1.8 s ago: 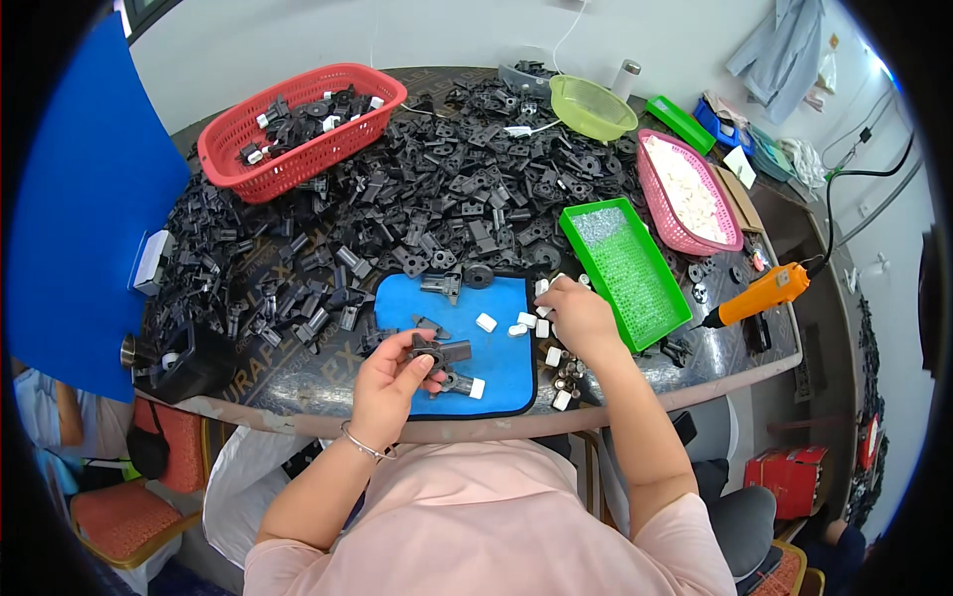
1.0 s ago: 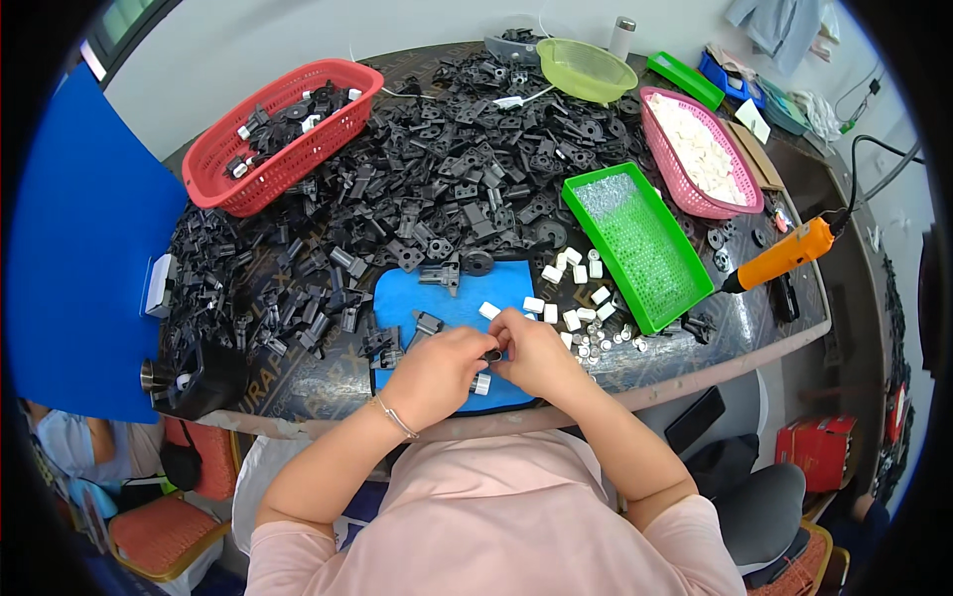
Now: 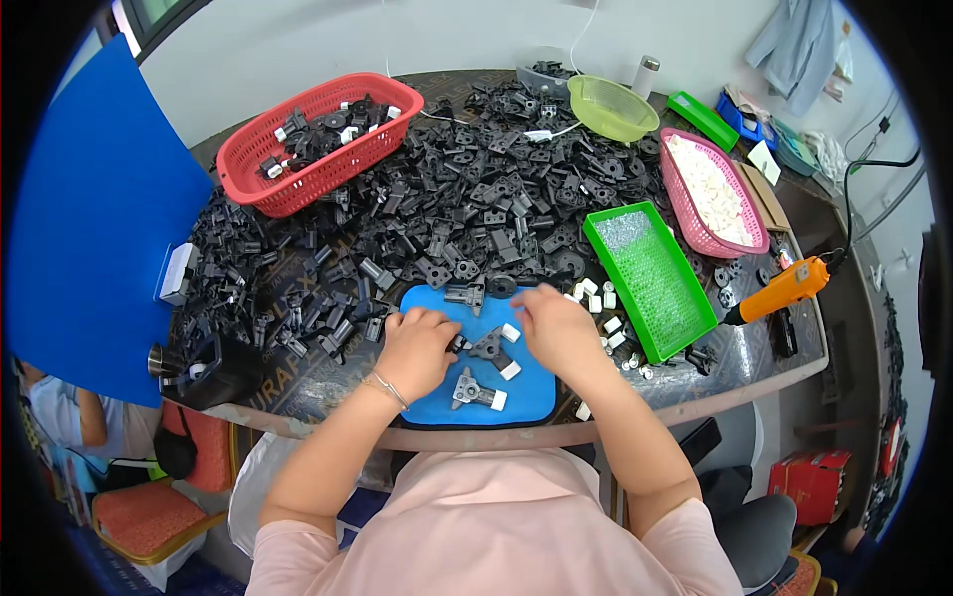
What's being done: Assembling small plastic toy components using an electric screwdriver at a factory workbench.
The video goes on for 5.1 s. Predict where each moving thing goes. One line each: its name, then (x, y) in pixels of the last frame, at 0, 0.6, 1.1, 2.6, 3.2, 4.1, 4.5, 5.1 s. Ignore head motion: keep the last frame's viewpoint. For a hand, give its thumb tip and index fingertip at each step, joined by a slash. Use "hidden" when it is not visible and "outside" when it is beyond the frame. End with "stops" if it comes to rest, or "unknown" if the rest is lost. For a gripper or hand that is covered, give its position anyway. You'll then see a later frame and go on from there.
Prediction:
black triangular plastic bracket: (490, 349) (490, 349) (490, 349) (490, 349) (490, 349) (490, 349) (499, 345) (510, 346)
black triangular plastic bracket: (454, 343) (406, 337) (389, 339) (437, 354) (535, 308) (467, 325) (437, 333) (462, 349)
black triangular plastic bracket: (466, 298) (443, 300) (456, 310) (464, 310) (464, 310) (464, 310) (464, 310) (479, 304)
small white plastic cap: hidden hidden hidden (551, 330) hidden hidden (463, 338) (489, 343)
left hand: (449, 356)/(458, 326) (408, 350)/(398, 299) (409, 355)/(380, 312) (435, 356)/(432, 329) (526, 314)/(531, 290) (530, 314)/(544, 303) (443, 339)/(441, 323) (469, 312)/(487, 296)
right hand: (520, 319)/(516, 310) (443, 300)/(445, 272) (451, 281)/(445, 265) (541, 325)/(544, 311) (540, 326)/(546, 293) (545, 325)/(555, 293) (520, 343)/(514, 319) (551, 312)/(546, 292)

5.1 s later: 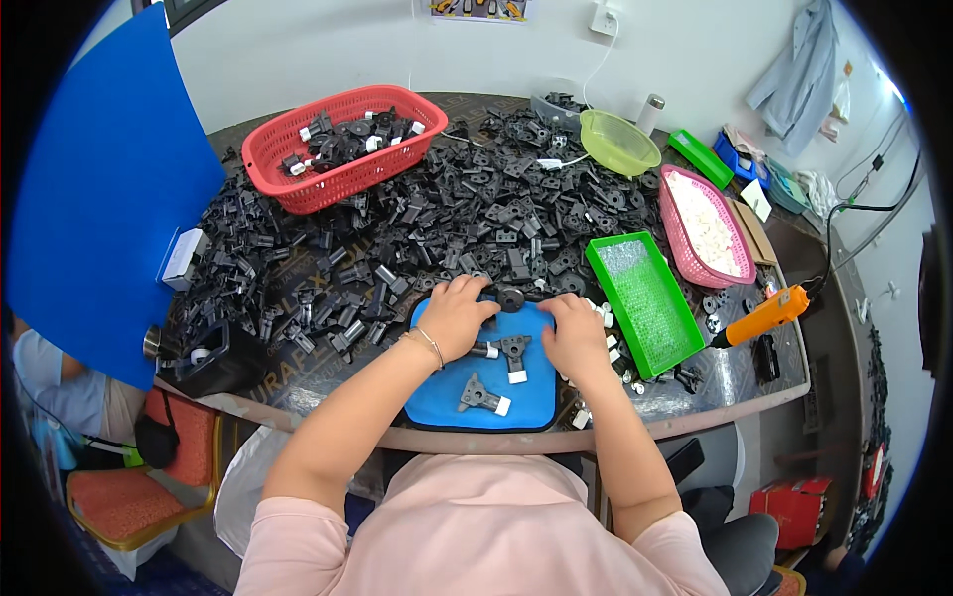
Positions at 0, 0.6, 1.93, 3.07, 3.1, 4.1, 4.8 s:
black triangular plastic bracket: (514, 350) (514, 350) (514, 350) (514, 350) (514, 350) (514, 350) (471, 323)
black triangular plastic bracket: (485, 314) (445, 330) (500, 342) (507, 358) (508, 358) hidden (510, 342)
black plastic bracket half: hidden (535, 244) (513, 337) hidden hidden hidden hidden
small white plastic cap: (517, 375) (517, 375) (517, 375) (517, 375) (517, 375) (517, 375) (489, 334)
small white plastic cap: hidden hidden hidden (532, 388) (530, 389) hidden (526, 362)
left hand: (472, 322)/(491, 309) (447, 315)/(439, 305) (495, 347)/(492, 325) (506, 366)/(510, 346) (505, 366)/(509, 346) (541, 412)/(556, 391) (468, 313)/(456, 301)
right hand: (550, 327)/(546, 308) (529, 260)/(542, 242) (519, 340)/(524, 321) (548, 390)/(551, 379) (544, 393)/(547, 378) (542, 408)/(545, 392) (516, 371)/(534, 352)

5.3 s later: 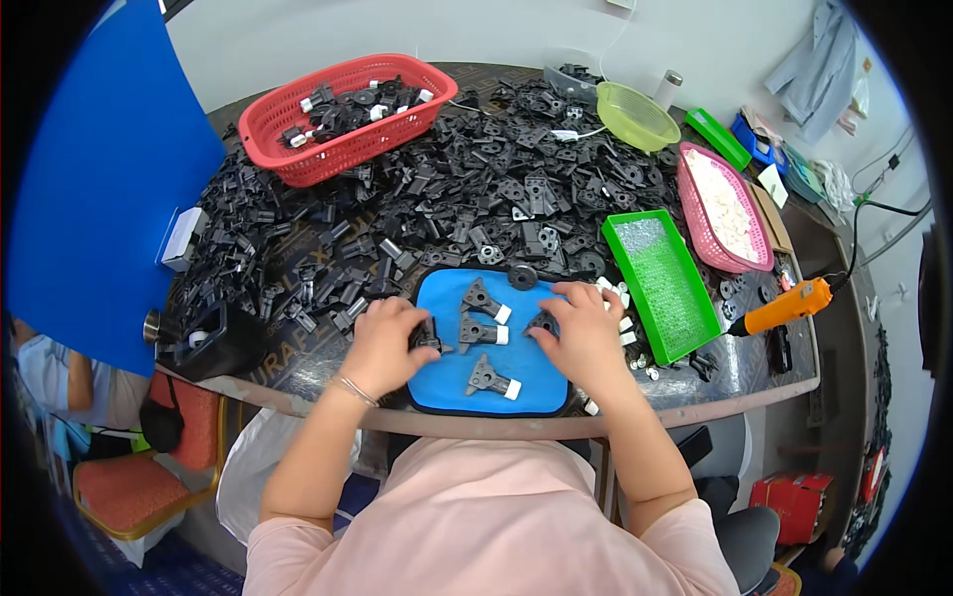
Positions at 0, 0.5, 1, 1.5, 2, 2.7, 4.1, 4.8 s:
black triangular plastic bracket: (426, 337) (382, 301) (369, 308) (425, 332) (428, 334) (440, 345) hidden hidden
black plastic bracket half: hidden hidden (550, 234) (578, 227) (454, 311) (461, 332) hidden hidden
small white plastic cap: hidden hidden hidden hidden hidden hidden (434, 395) (366, 458)
left hand: (430, 350)/(425, 317) (391, 318)/(385, 294) (363, 325)/(368, 301) (436, 351)/(436, 325) (456, 362)/(429, 310) (454, 360)/(449, 327) (490, 284)/(492, 279) (479, 267)/(476, 262)
right hand: (540, 335)/(546, 308) (559, 269)/(561, 254) (547, 241)/(551, 230) (578, 237)/(571, 212) (478, 309)/(477, 294) (470, 324)/(476, 306) (443, 395)/(432, 378) (378, 455)/(364, 433)

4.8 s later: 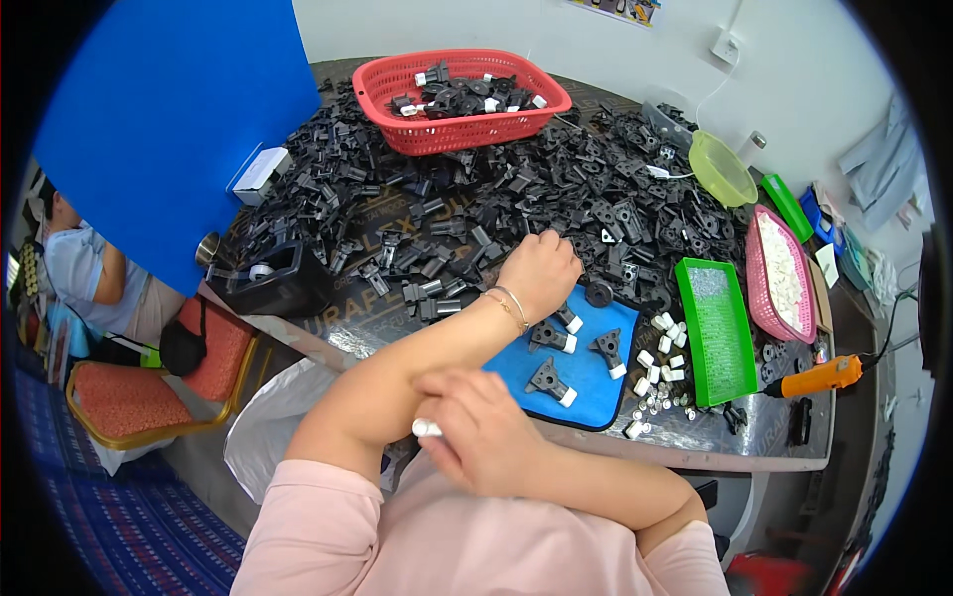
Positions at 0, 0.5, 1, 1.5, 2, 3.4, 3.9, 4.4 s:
black triangular plastic bracket: hidden hidden (500, 330) (513, 348) hidden (496, 373) stops
black triangular plastic bracket: hidden hidden hidden hidden hidden (422, 309) (435, 344) (478, 334)
black bracket with white cap: (549, 383) (549, 383) (549, 384) (549, 384) (549, 385) (576, 380) stops
small white plastic cap: (426, 428) (433, 436) (516, 351) (528, 355) hidden (520, 383) stops
left hand: (562, 274)/(560, 270) (553, 268)/(552, 262) (491, 336)/(509, 315) (500, 356)/(518, 336) (516, 359)/(528, 351) (427, 314)/(431, 287) (428, 303)/(439, 313) (461, 328)/(474, 317)
right hand: (437, 428)/(434, 403) (443, 435)/(439, 414) (518, 366)/(521, 353) (520, 366)/(525, 348) (565, 395)/(574, 370) (638, 306)/(642, 293) (630, 270)/(618, 253) (627, 237)/(639, 222)

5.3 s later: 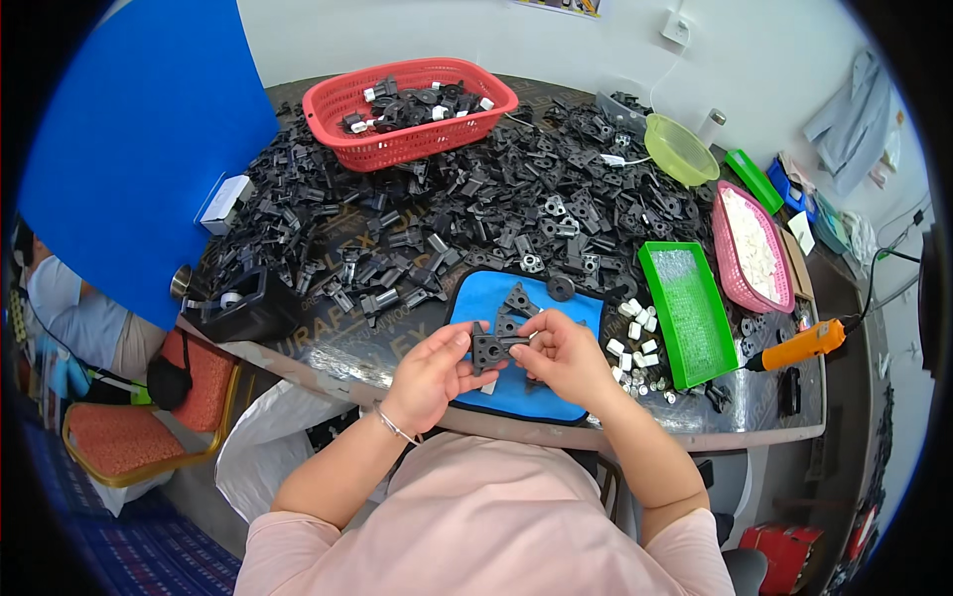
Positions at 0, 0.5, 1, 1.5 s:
black triangular plastic bracket: (487, 353) (500, 359) (478, 339) (467, 339)
small white plastic cap: hidden (618, 346) (617, 348) (517, 357)
left hand: (463, 332)/(487, 326) (488, 362)/(494, 340) (469, 348)/(473, 324) (467, 344)/(467, 320)
right hand: (515, 353)/(520, 341) (518, 369)/(517, 357) (609, 356)/(618, 341) (527, 367)/(516, 351)

